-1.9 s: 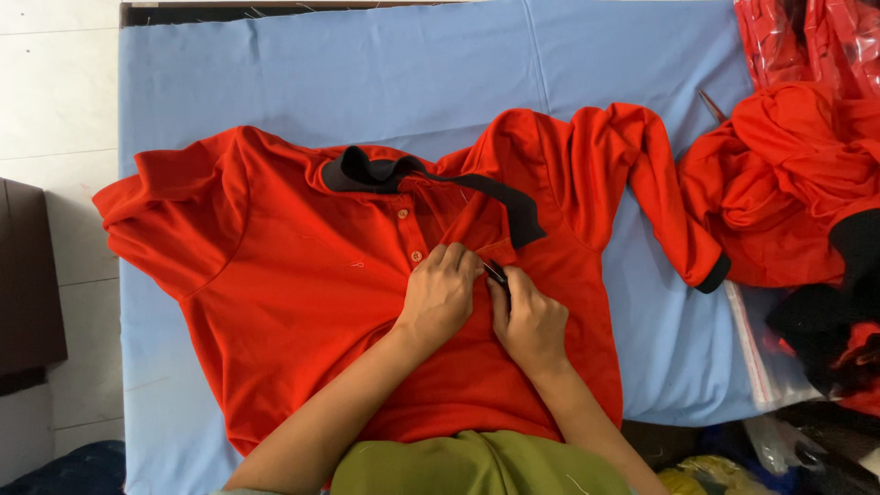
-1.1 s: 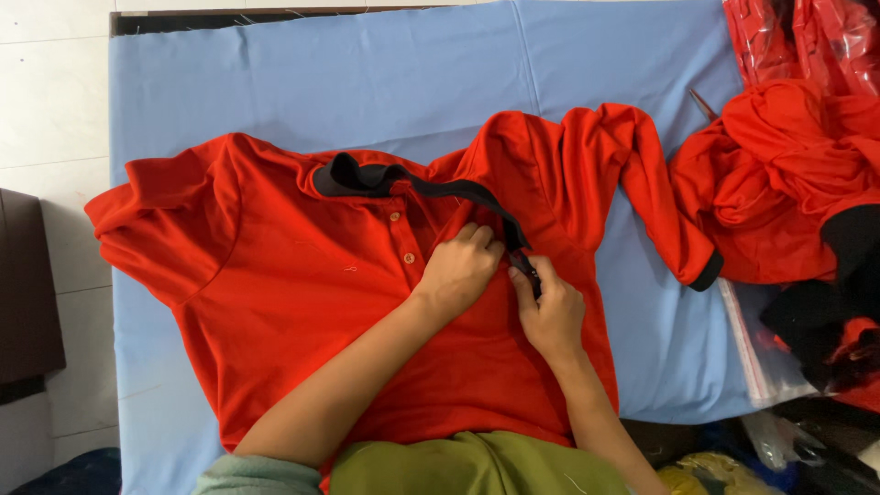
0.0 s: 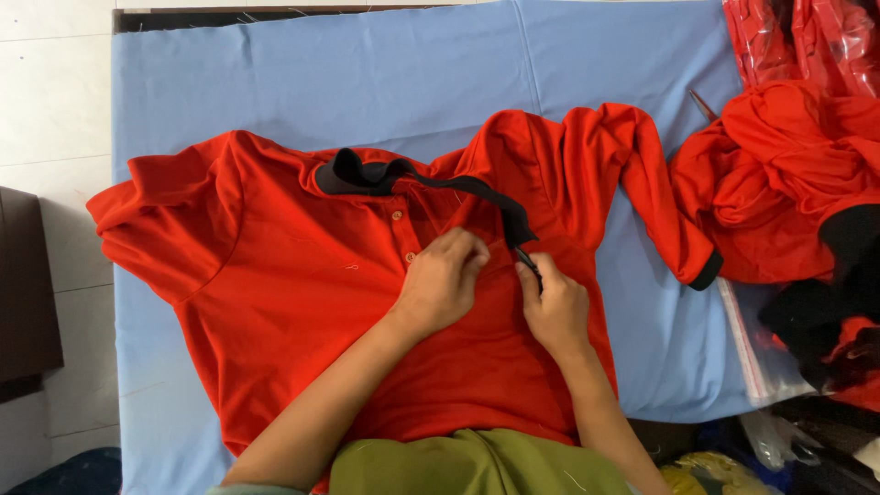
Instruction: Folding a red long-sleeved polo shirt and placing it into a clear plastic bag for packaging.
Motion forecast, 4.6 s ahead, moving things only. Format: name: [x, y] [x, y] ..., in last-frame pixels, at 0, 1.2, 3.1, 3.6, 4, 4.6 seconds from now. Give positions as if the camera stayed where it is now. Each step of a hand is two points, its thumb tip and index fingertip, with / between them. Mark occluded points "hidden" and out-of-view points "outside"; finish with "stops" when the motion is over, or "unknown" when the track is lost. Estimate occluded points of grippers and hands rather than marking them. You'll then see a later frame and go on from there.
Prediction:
small black thread snips: [528, 264] [454, 250] hidden hidden hidden [481, 237]
left hand: [481, 264]/[480, 265] [356, 279]/[347, 269] [291, 253]/[291, 254] [302, 247]/[299, 257] [283, 256]/[282, 264] [6, 399]/outside
right hand: [522, 271]/[525, 278] [441, 263]/[444, 255] [606, 460]/[616, 455] unknown

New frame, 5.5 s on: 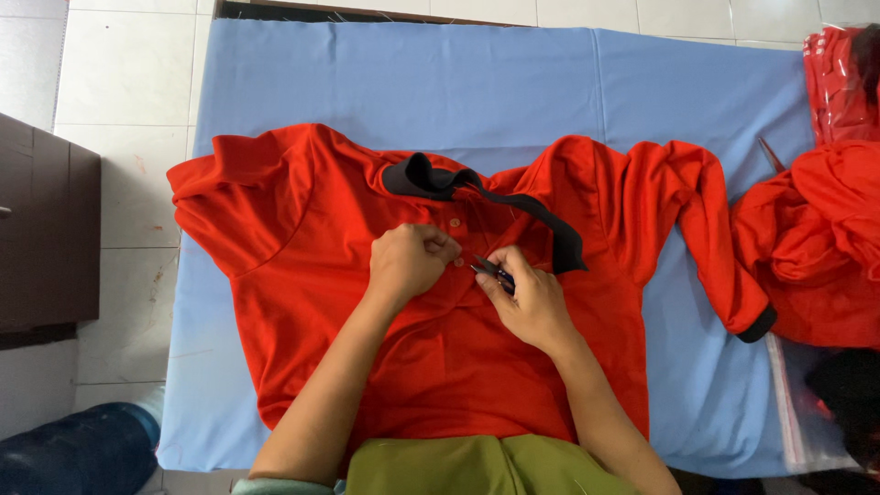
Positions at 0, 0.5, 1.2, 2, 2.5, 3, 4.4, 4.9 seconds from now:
small black thread snips: [495, 274] [478, 268] [487, 245] [473, 232] [494, 222] [473, 163] [506, 197] [469, 213]
left hand: [455, 258]/[453, 255] [453, 262]/[453, 259] [437, 224]/[436, 225] [450, 246]/[447, 245] [302, 224]/[328, 233] [61, 334]/[27, 322] [446, 201]/[444, 198] [444, 201]/[439, 198]
right hand: [485, 285]/[493, 276] [474, 281]/[483, 272] [474, 261]/[487, 250] [467, 244]/[478, 240] [494, 229]/[493, 232] [479, 177]/[463, 159] [487, 203]/[478, 199] [464, 230]/[471, 214]

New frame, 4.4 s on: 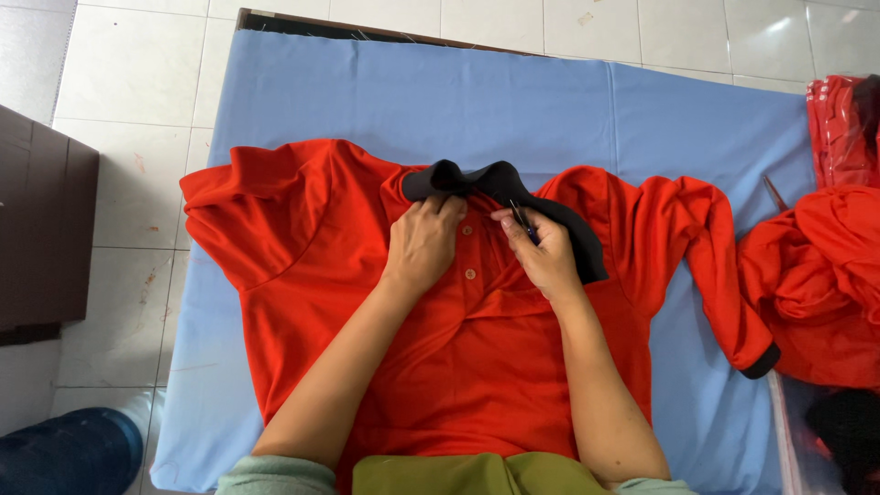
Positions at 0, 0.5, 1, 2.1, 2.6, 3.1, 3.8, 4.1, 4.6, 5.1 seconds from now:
small black thread snips: [524, 223] [485, 236] [481, 231] [504, 217] [509, 216] [507, 214] [524, 242] [500, 255] [490, 246] [492, 248]
left hand: [462, 223]/[460, 220] [461, 223]/[455, 219] [462, 221]/[457, 216] [447, 224]/[442, 226] [339, 183]/[342, 176] unknown
right hand: [504, 227]/[495, 223] [480, 253]/[487, 238] [479, 242]/[484, 237] [500, 228]/[493, 235] [507, 225]/[497, 236] [506, 225]/[498, 234] [513, 255]/[513, 251] [496, 265]/[499, 258] stops

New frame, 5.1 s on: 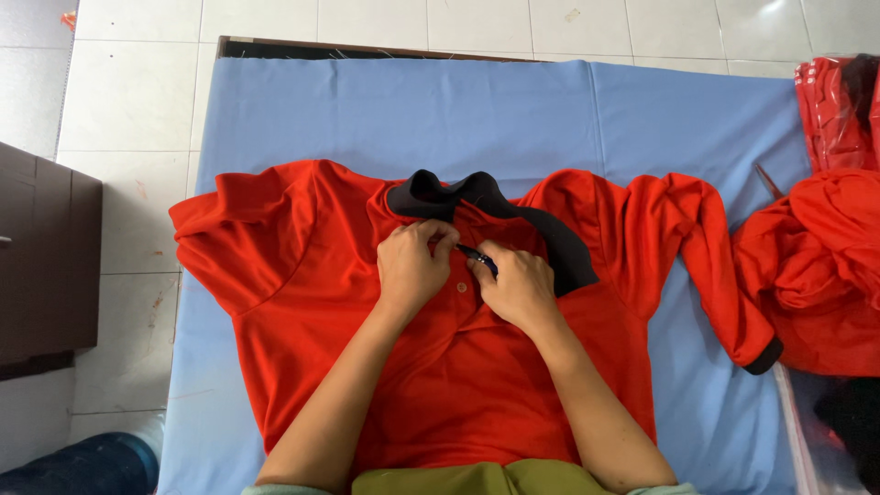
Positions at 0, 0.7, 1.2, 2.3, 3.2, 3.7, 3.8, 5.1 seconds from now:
red polo shirt with black collar: [452, 327] [439, 322] [450, 359] [427, 375] [418, 388] [419, 388] [419, 389] [445, 381]
small black thread snips: [478, 257] [464, 286] [511, 304] [505, 281] [472, 328] [454, 342] [454, 342] [522, 390]
left hand: [454, 246]/[452, 248] [434, 244]/[451, 195] [407, 288]/[405, 261] [402, 335]/[399, 321] [411, 346]/[408, 331] [416, 354]/[414, 341] [416, 354]/[413, 341] [362, 374]/[353, 330]
right hand: [478, 270]/[480, 269] [444, 311]/[459, 286] [475, 327]/[485, 296] [496, 266]/[488, 283] [453, 332]/[449, 324] [437, 352]/[452, 364] [436, 351]/[451, 367] [484, 378]/[479, 354]

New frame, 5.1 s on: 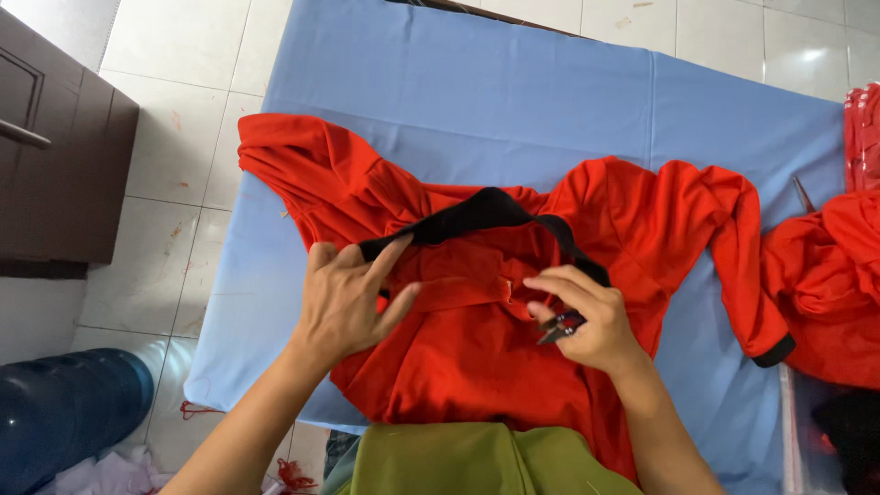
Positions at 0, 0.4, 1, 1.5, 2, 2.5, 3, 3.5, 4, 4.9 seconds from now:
small black thread snips: [561, 327] [538, 195] [523, 210] [526, 207] [523, 281] [312, 441] [502, 277] [517, 270] [483, 343] [533, 309]
left hand: [411, 290]/[408, 249] [430, 283]/[413, 198] [436, 212]/[425, 205] [407, 216]/[406, 222] [89, 392]/[106, 396] unknown
right hand: [525, 313]/[524, 290] [524, 198]/[515, 180] [498, 215]/[505, 200] [503, 212]/[503, 219] [488, 281]/[490, 298] [322, 450]/[282, 447] [479, 278]/[490, 260] [489, 276]/[494, 273] [451, 351]/[454, 348] [507, 309]/[503, 302]

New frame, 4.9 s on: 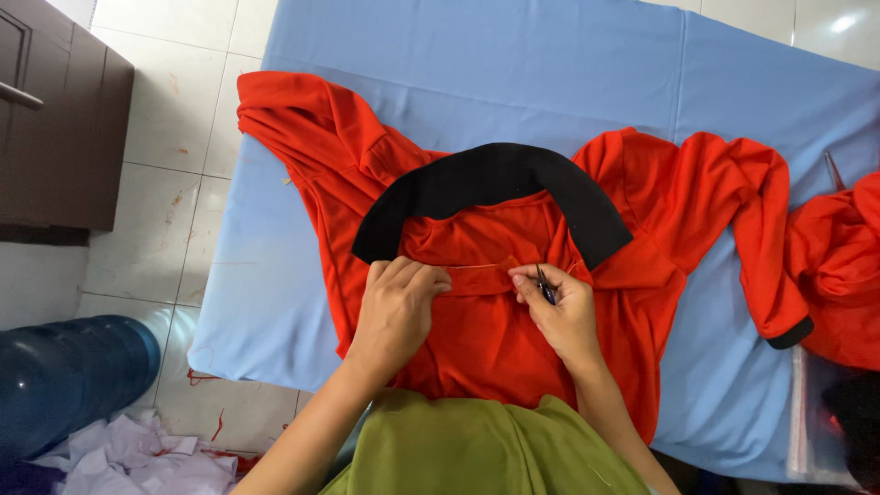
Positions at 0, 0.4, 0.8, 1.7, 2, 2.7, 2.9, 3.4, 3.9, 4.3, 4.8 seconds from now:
small black thread snips: [545, 286] [545, 286] [546, 285] [498, 292] [486, 296] [485, 288] [485, 290] [446, 269] [429, 293] [451, 281] [429, 293]
left hand: [446, 283]/[447, 289] [471, 286]/[469, 277] [430, 274]/[434, 286] [460, 282]/[454, 290] [462, 285]/[453, 291] [432, 277]/[436, 290] [401, 278]/[412, 290] [408, 298]/[413, 301] [413, 299]/[413, 301] [394, 295]/[393, 299] [402, 305]/[401, 307]
right hand: [518, 285]/[513, 278] [518, 285]/[513, 279] [519, 285]/[516, 278] [490, 306]/[492, 295] [487, 312]/[492, 306] [484, 303]/[490, 302] [483, 306]/[491, 302] [440, 284]/[447, 281] [436, 307]/[442, 304] [446, 293]/[450, 300] [431, 309]/[441, 307]

